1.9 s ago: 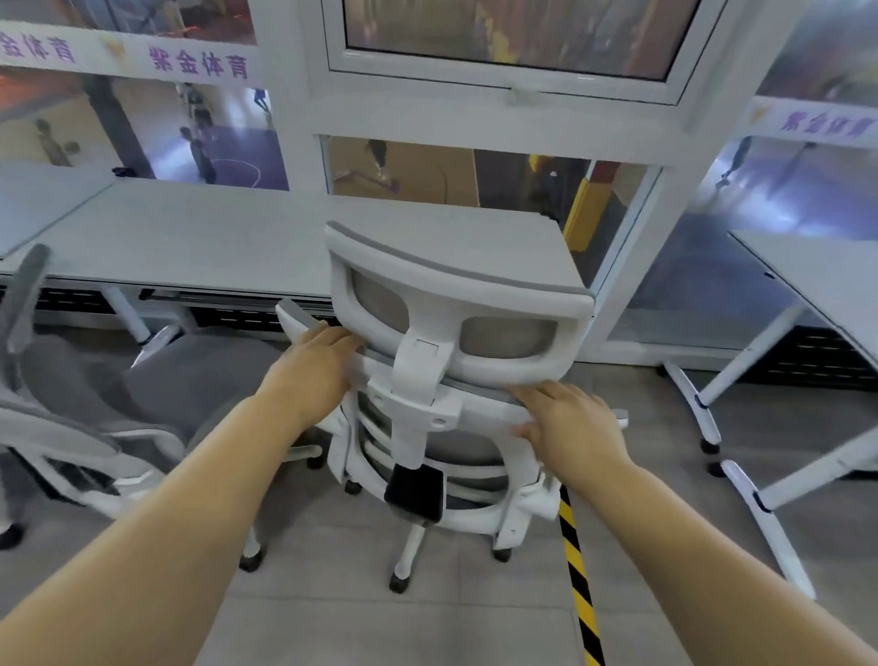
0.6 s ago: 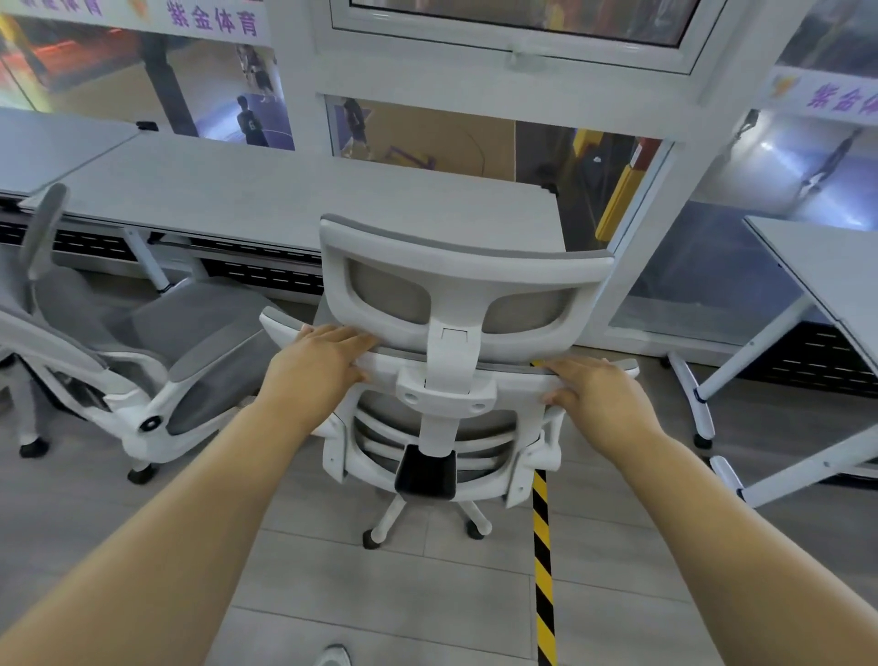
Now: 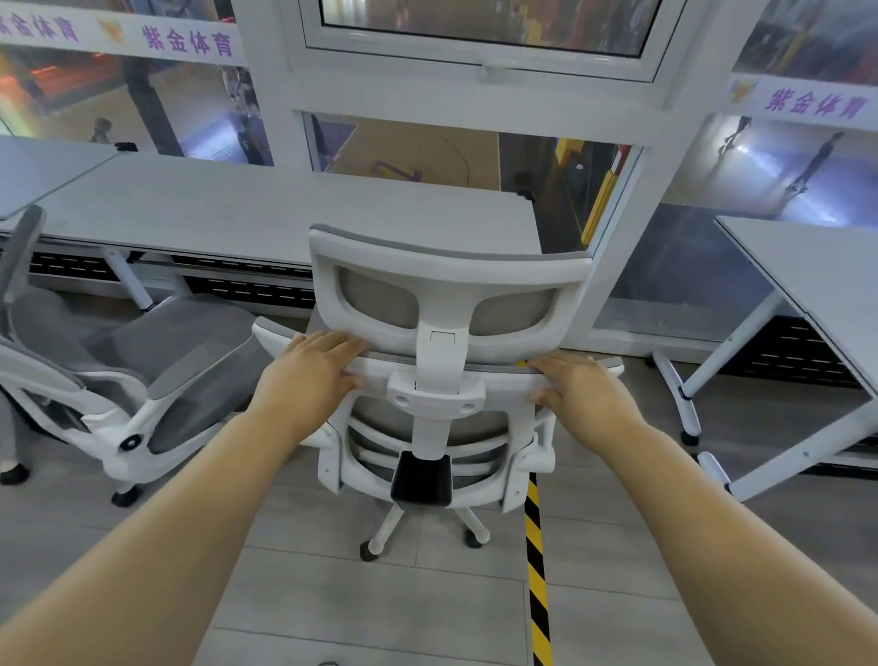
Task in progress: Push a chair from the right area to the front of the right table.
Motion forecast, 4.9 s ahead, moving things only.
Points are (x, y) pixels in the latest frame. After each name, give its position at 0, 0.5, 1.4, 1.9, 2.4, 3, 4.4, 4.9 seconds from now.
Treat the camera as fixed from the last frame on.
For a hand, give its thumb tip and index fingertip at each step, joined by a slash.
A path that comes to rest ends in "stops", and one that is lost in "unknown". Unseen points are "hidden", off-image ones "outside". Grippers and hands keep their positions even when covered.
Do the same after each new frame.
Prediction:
white mesh office chair: (434, 409) (234, 391) stops
white mesh office chair: (89, 391) (89, 391) (89, 391) (41, 346) (50, 347) (60, 347) (122, 376) (119, 376)
left hand: (357, 377)/(365, 343) (296, 429)/(296, 407) outside outside outside outside outside outside
right hand: (534, 391)/(526, 363) (498, 415)/(500, 368) outside outside outside outside outside outside

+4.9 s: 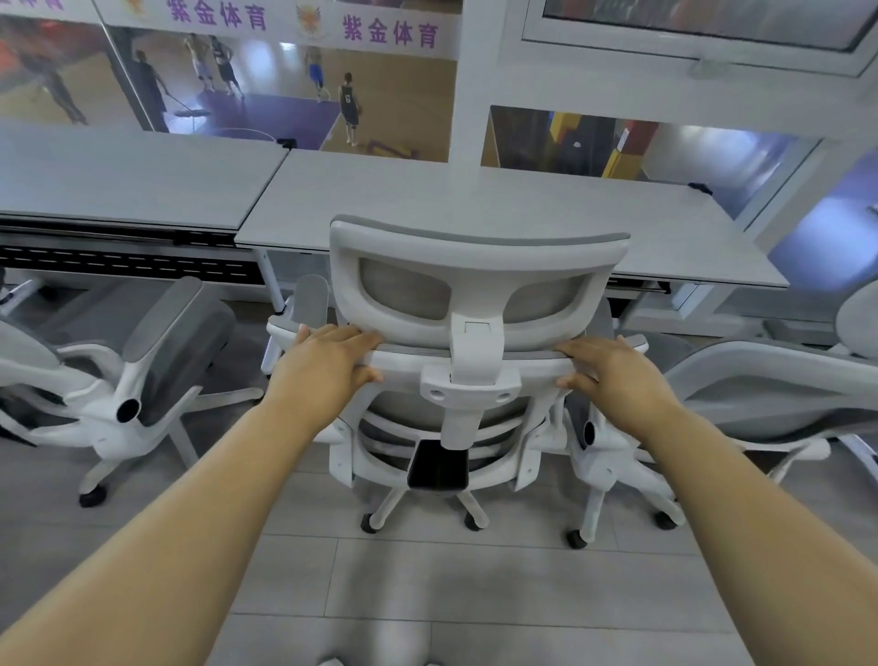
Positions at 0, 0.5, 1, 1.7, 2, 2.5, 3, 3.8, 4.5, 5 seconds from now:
white mesh office chair: (460, 391) (461, 395) (436, 392) (439, 377) (440, 377) (479, 377) stops
white mesh office chair: (62, 378) (62, 378) (62, 378) (62, 378) (62, 378) (62, 378) (62, 378) outside outside outside
left hand: (380, 366)/(380, 331) (372, 357)/(381, 325) (348, 351)/(366, 330) (353, 342)/(366, 319) (358, 340)/(368, 311) (217, 397)/(221, 374) outside outside outside outside
right hand: (561, 376)/(554, 344) (557, 368)/(551, 341) (549, 372)/(539, 357) (543, 361)/(535, 335) (542, 361)/(536, 336) (406, 394)/(419, 350) (79, 410)/(104, 369) outside outside outside

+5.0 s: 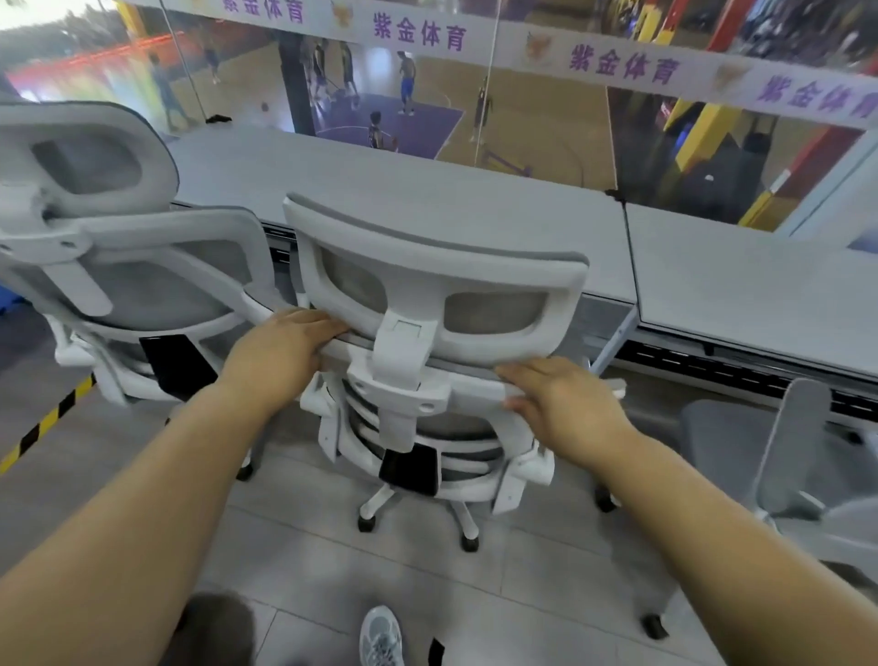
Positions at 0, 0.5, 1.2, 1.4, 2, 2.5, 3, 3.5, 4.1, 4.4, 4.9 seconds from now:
white mesh office chair: (412, 398) (450, 445) (495, 410) (517, 420) (545, 451) (544, 446) (195, 363) stops
white mesh office chair: (123, 282) (123, 282) (123, 282) (123, 282) (123, 282) (123, 282) (123, 282) (123, 282) (123, 282) (56, 244) (62, 240)
left hand: (321, 359)/(348, 324) (363, 417)/(377, 376) (425, 373)/(439, 334) (443, 381)/(455, 343) (472, 409)/(482, 373) (472, 405)/(484, 369) (401, 424)/(402, 372) (151, 392)/(154, 370) outside outside outside
right hand: (506, 399)/(497, 368) (568, 446)/(558, 406) (621, 432)/(614, 394) (642, 434)/(631, 394) (683, 469)/(672, 424) (687, 458)/(667, 415) (623, 470)/(607, 389) (317, 382)/(314, 330) (178, 261)/(192, 245) (142, 221)/(145, 193) (99, 206)/(140, 217)

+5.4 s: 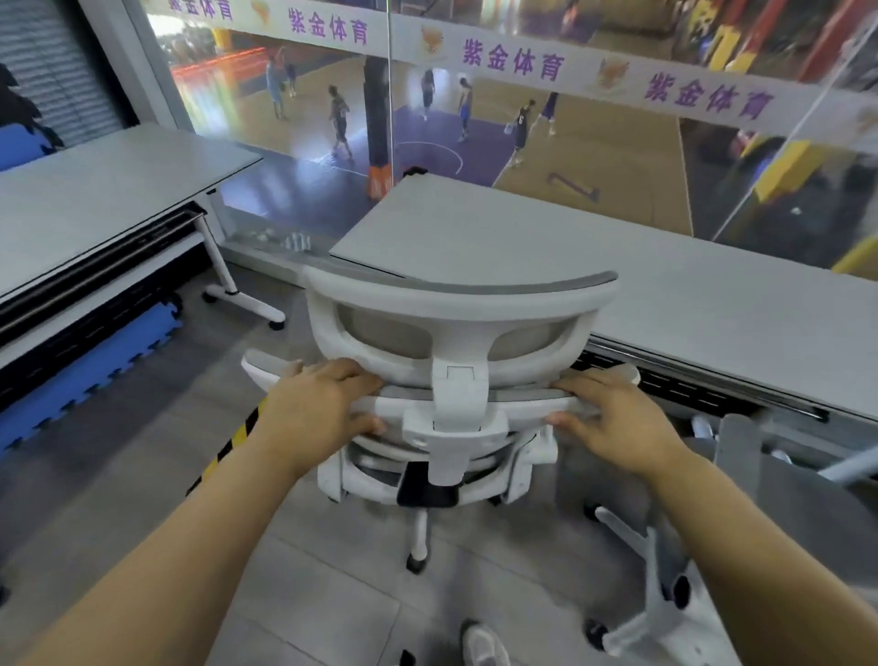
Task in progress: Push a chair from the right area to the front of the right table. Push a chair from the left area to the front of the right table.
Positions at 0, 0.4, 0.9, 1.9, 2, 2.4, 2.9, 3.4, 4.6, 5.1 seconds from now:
white mesh office chair: (446, 423) (438, 446) (448, 484) (475, 519) (475, 514) (477, 493) (472, 501) (456, 488) stops
left hand: (388, 426)/(374, 398) (353, 440)/(361, 399) (358, 477)/(367, 429) (363, 502)/(383, 451) (366, 497)/(385, 444) (371, 473)/(387, 424) (363, 486)/(382, 437) (245, 516)/(254, 467) outside unknown
right hand: (545, 414)/(551, 386) (542, 438)/(547, 410) (564, 503)/(565, 466) (600, 601)/(610, 546) (601, 595)/(609, 545) (597, 569)/(610, 516) (588, 580)/(606, 522) (479, 632)/(488, 529) outside outside

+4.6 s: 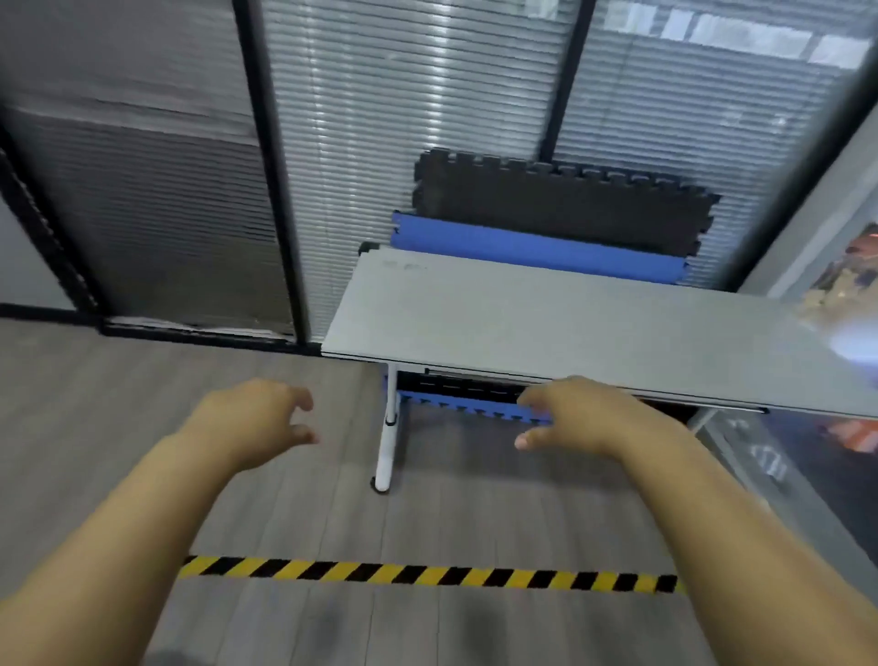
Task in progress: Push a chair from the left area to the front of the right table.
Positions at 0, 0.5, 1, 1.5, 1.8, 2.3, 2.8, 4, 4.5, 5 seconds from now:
left hand: (326, 430)/(318, 401) (172, 396)/(144, 388) outside outside outside outside unknown
right hand: (511, 440)/(512, 396) (343, 324)/(329, 302) (99, 271)/(78, 257) outside outside outside unknown

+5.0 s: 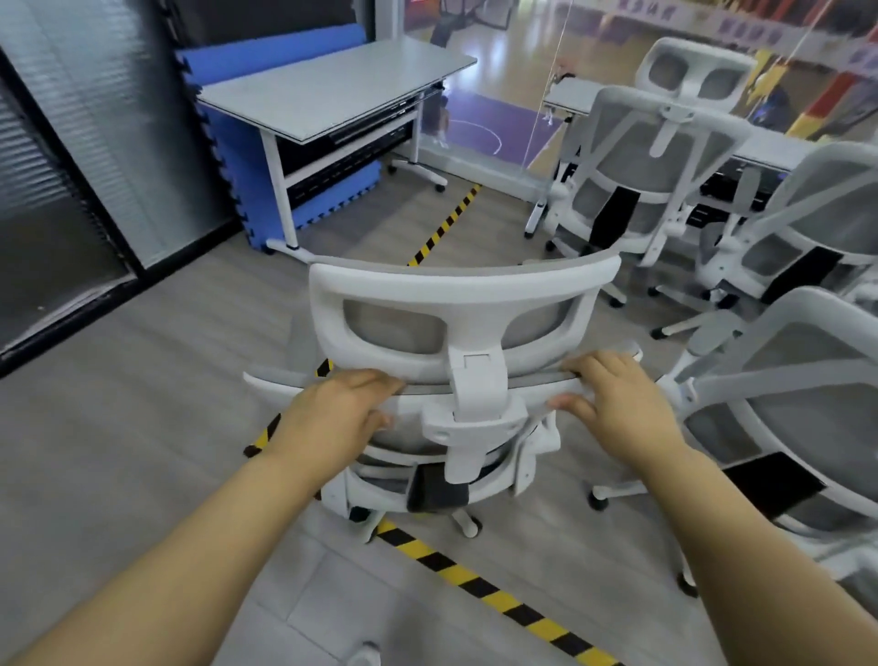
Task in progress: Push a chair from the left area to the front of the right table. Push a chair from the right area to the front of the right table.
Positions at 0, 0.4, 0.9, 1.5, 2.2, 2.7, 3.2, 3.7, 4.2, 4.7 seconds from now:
white mesh office chair: (460, 428) (476, 398) (514, 355) (591, 316) (627, 275) (641, 262) (635, 266) (632, 268) (640, 260) (646, 269)
left hand: (383, 428)/(397, 393) (397, 380)/(413, 348) (468, 297)/(474, 276) (565, 258)/(570, 247) (608, 217)/(613, 207) (629, 204)/(629, 193) (621, 206)/(624, 197) (615, 208)/(619, 199) (627, 204)/(623, 192) (703, 308)/(688, 305)
right hand: (547, 395)/(565, 375) (556, 369)/(574, 347) (610, 332)/(621, 311) (691, 288)/(700, 277) (715, 237)/(716, 253) (729, 234)/(733, 236) (724, 242)/(733, 236) (720, 245)/(729, 236) (748, 242)/(753, 229) outside

